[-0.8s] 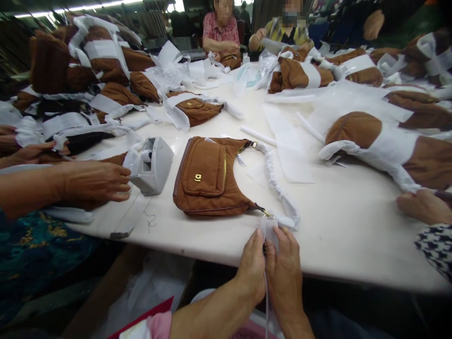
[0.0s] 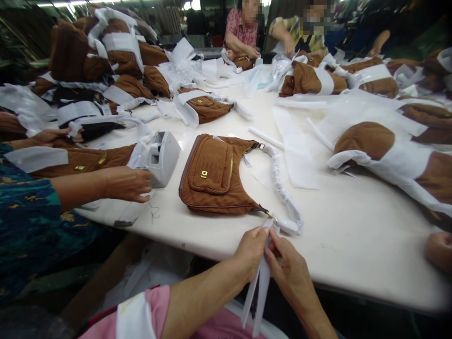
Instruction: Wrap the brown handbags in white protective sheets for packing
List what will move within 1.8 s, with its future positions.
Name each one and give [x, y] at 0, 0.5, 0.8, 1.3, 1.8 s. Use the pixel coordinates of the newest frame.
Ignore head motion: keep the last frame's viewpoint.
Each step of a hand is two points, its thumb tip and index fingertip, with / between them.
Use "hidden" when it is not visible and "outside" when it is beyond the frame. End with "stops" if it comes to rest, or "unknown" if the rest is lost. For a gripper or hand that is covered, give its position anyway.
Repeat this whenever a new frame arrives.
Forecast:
white protective sheet: [262, 278] [247, 276] [273, 279] [274, 281] [277, 281]
leopard-print flower bag charm: [264, 246] [263, 245] [266, 250] [267, 252] [274, 251]
left hand: [271, 226]/[273, 240] [250, 214]/[278, 235] [260, 222]/[277, 232] [266, 227]/[275, 234] [274, 236]/[278, 238]
right hand: [268, 249]/[267, 231] [265, 254]/[274, 230] [293, 257]/[293, 243] [293, 258]/[290, 245] [289, 246]/[287, 239]

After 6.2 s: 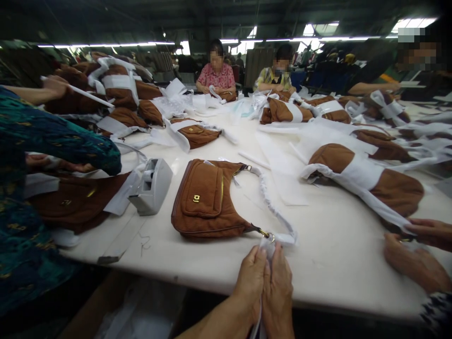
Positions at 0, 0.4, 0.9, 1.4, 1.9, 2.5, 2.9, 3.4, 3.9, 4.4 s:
white protective sheet: [265, 273] [248, 295] [227, 293] [248, 261] [248, 256] [246, 260] [231, 270] [236, 266] [239, 264] [235, 272]
leopard-print flower bag charm: hidden hidden hidden [246, 251] [243, 254] [238, 256] [235, 258] hidden hidden hidden
right hand: [266, 266]/[277, 246] [273, 263]/[271, 240] [259, 256]/[253, 252] [254, 249]/[250, 251] [263, 252]/[253, 248] [260, 251]/[246, 248] [260, 251]/[248, 249] [264, 254]/[245, 248] [266, 256]/[249, 251] [264, 258]/[249, 253]

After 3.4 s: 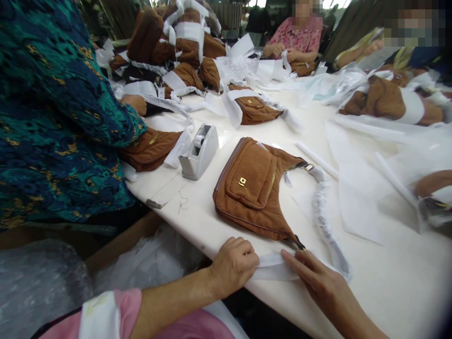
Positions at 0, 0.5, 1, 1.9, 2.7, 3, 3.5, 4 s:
white protective sheet: [268, 267] [272, 267] [266, 274] [280, 295] [286, 280] [294, 276] [294, 267] [290, 264]
left hand: [256, 268]/[254, 269] [259, 276]/[259, 271] [280, 266]/[279, 258] [304, 287]/[307, 275] [295, 264]/[291, 240] [292, 269]/[299, 250] [286, 271]/[300, 253] [291, 265]/[288, 234]
right hand: [306, 272]/[284, 255] [308, 276]/[287, 260] [308, 279]/[290, 263] [311, 268]/[298, 264] [298, 258]/[293, 263] [298, 258]/[295, 264] [299, 259]/[296, 265] [299, 258]/[296, 270]

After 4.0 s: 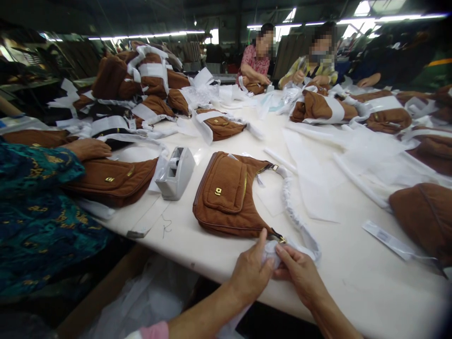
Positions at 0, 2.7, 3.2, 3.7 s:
white protective sheet: [270, 256] hidden [177, 286] [166, 300]
left hand: [270, 256]/[264, 230] [160, 293]/[163, 290] [150, 315]/[151, 314] [147, 305]/[150, 306]

